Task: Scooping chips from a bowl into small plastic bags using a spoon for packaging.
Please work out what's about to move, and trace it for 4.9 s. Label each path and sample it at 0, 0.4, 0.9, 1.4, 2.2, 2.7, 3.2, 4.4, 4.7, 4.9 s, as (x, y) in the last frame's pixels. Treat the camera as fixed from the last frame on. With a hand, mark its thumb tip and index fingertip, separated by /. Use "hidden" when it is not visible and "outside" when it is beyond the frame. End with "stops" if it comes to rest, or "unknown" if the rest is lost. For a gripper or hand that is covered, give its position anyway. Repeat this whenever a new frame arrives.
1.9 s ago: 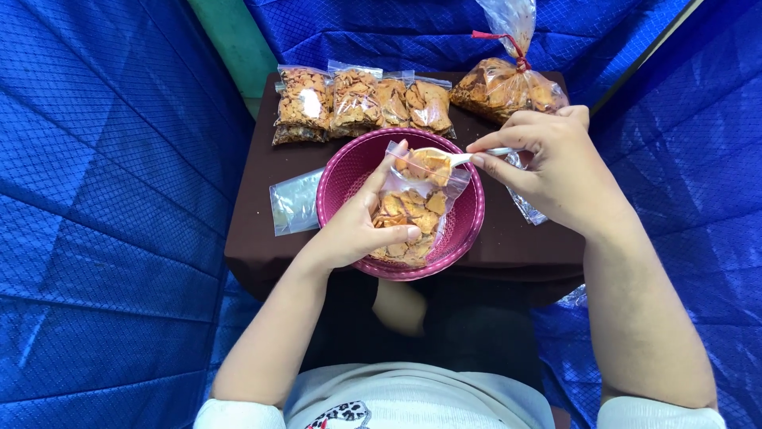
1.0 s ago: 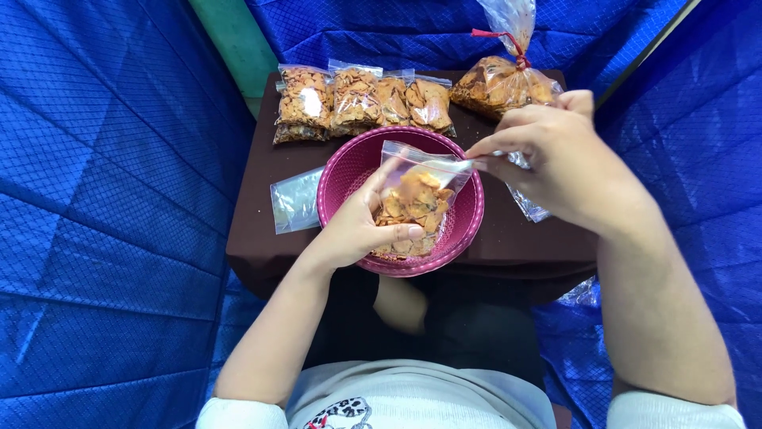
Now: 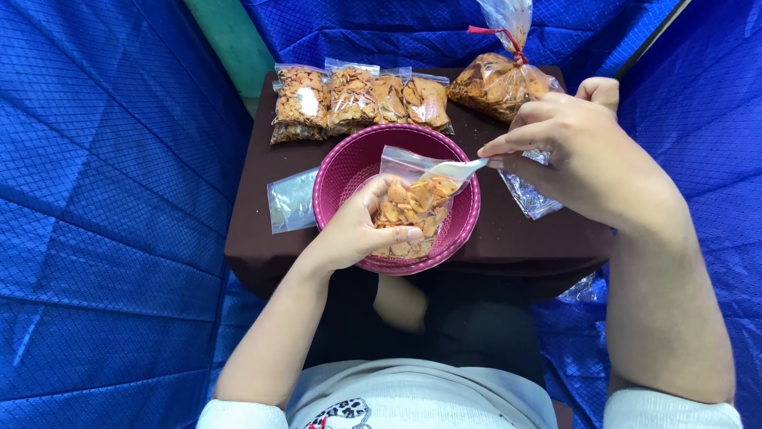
small open zip bag of chips: (417, 204) (418, 205) (447, 209) (425, 198) (382, 169) (381, 167) (405, 131) (388, 147) (380, 140) (379, 139)
white plastic spoon: (463, 169) (446, 174) (465, 170) (475, 160) (503, 110) (436, 218) (439, 172) (422, 191) (446, 180) (422, 212)
magenta plastic bowl: (396, 199) (396, 199) (396, 199) (396, 199) (396, 199) (420, 213) stops
left hand: (419, 236)/(416, 191) (426, 235)/(423, 179) (452, 243)/(455, 193) (431, 225)/(432, 185) (383, 174)/(385, 156) (405, 202)/(385, 160) (429, 161)/(400, 100) (414, 157)/(396, 140) (409, 150)/(391, 131) (401, 144)/(385, 131)
right hand: (492, 164)/(480, 162) (463, 171)/(451, 170) (488, 173)/(477, 168) (505, 151)/(500, 155) (540, 125)/(528, 107) (465, 223)/(455, 221) (452, 173)/(448, 174) (448, 194)/(439, 194) (455, 183)/(458, 180) (435, 214)/(437, 212)

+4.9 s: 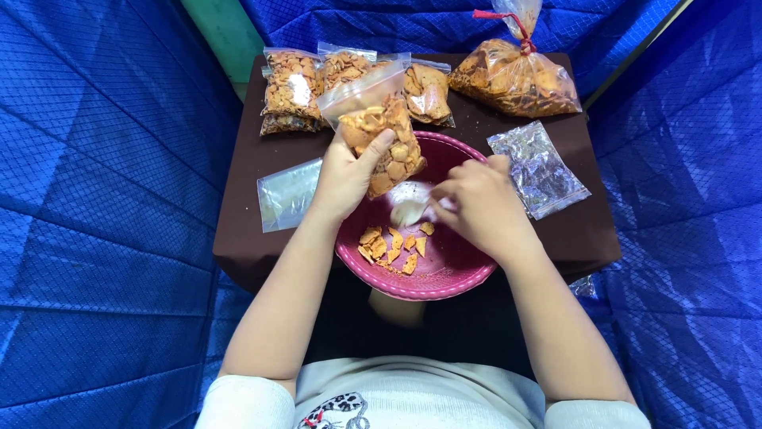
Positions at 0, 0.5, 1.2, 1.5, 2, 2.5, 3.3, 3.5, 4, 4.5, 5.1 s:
small open zip bag of chips: (376, 131) (388, 136) (394, 140) stops
white plastic spoon: (421, 206) (408, 222) (405, 227) (401, 212) (405, 229) (406, 225) (406, 230) (407, 226) (406, 249) (404, 241) (404, 230)
left hand: (399, 137)/(383, 121) (415, 180)/(393, 135) (415, 184)/(398, 140) (415, 182)/(398, 140) (417, 180)/(401, 142) (417, 180)/(401, 142) (416, 178)/(401, 142) stops
right hand: (434, 209)/(437, 206) (426, 221)/(422, 218) (421, 225)/(419, 222) (428, 213)/(422, 214) (421, 225)/(418, 222) (426, 223)/(422, 222) (424, 227)/(421, 224) (427, 225)/(425, 224) (420, 240)/(417, 239) (419, 234)/(416, 234) (418, 224)/(414, 220)

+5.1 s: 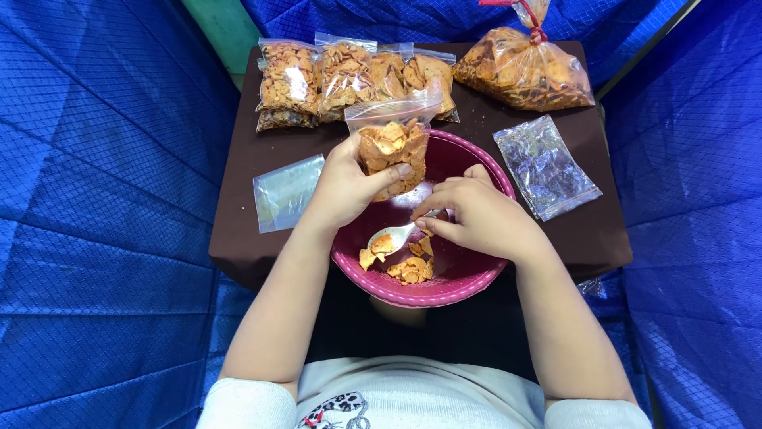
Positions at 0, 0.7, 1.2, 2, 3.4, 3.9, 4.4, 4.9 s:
small open zip bag of chips: (393, 143) (393, 144) (392, 144) (394, 144) (394, 146) (395, 147) (393, 144) (415, 174)
white plastic spoon: (404, 232) (404, 225) (410, 220) (404, 240) (401, 238) (401, 245) (404, 229) (515, 133)
left hand: (413, 174)/(398, 137) (413, 174)/(399, 138) (412, 174)/(400, 137) (415, 174)/(401, 137) (414, 174)/(402, 137) (414, 175)/(402, 137) (419, 168)/(391, 106) (422, 200)/(416, 125)
right hand: (418, 227)/(414, 222) (423, 221)/(421, 220) (429, 223)/(427, 217) (420, 233)/(418, 230) (420, 232)/(415, 229) (415, 237)/(412, 235) (418, 226)/(417, 221) (534, 132)/(540, 129)

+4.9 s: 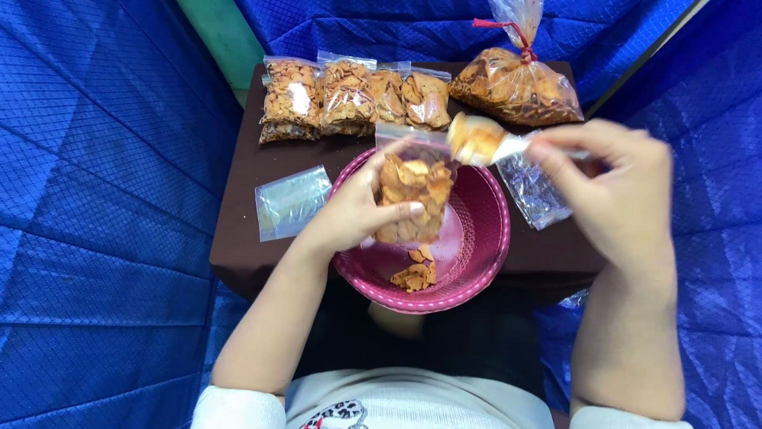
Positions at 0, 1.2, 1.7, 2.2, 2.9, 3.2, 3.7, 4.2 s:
small open zip bag of chips: (414, 185) (419, 216) (409, 211) (386, 199) (362, 171) (359, 173) (358, 171) (362, 175)
white plastic spoon: (510, 145) (447, 176) (459, 166) (464, 147) (426, 181) (424, 193) (408, 208) (406, 178)
magenta plastic bowl: (420, 226) (420, 226) (420, 226) (420, 226) (408, 219) stops
left hand: (421, 209)/(416, 138) (424, 243)/(421, 182) (414, 237)/(410, 191) (394, 215)/(393, 179) (363, 171)/(353, 136) (354, 167)/(343, 128) (351, 150)/(343, 150) (366, 160)/(358, 159)
right hand: (528, 145)/(533, 142) (463, 176)/(459, 168) (485, 161)/(482, 159) (490, 139)/(489, 140) (443, 181)/(442, 182) (435, 192)/(440, 193) (422, 209)/(425, 203) (425, 177)/(425, 176)

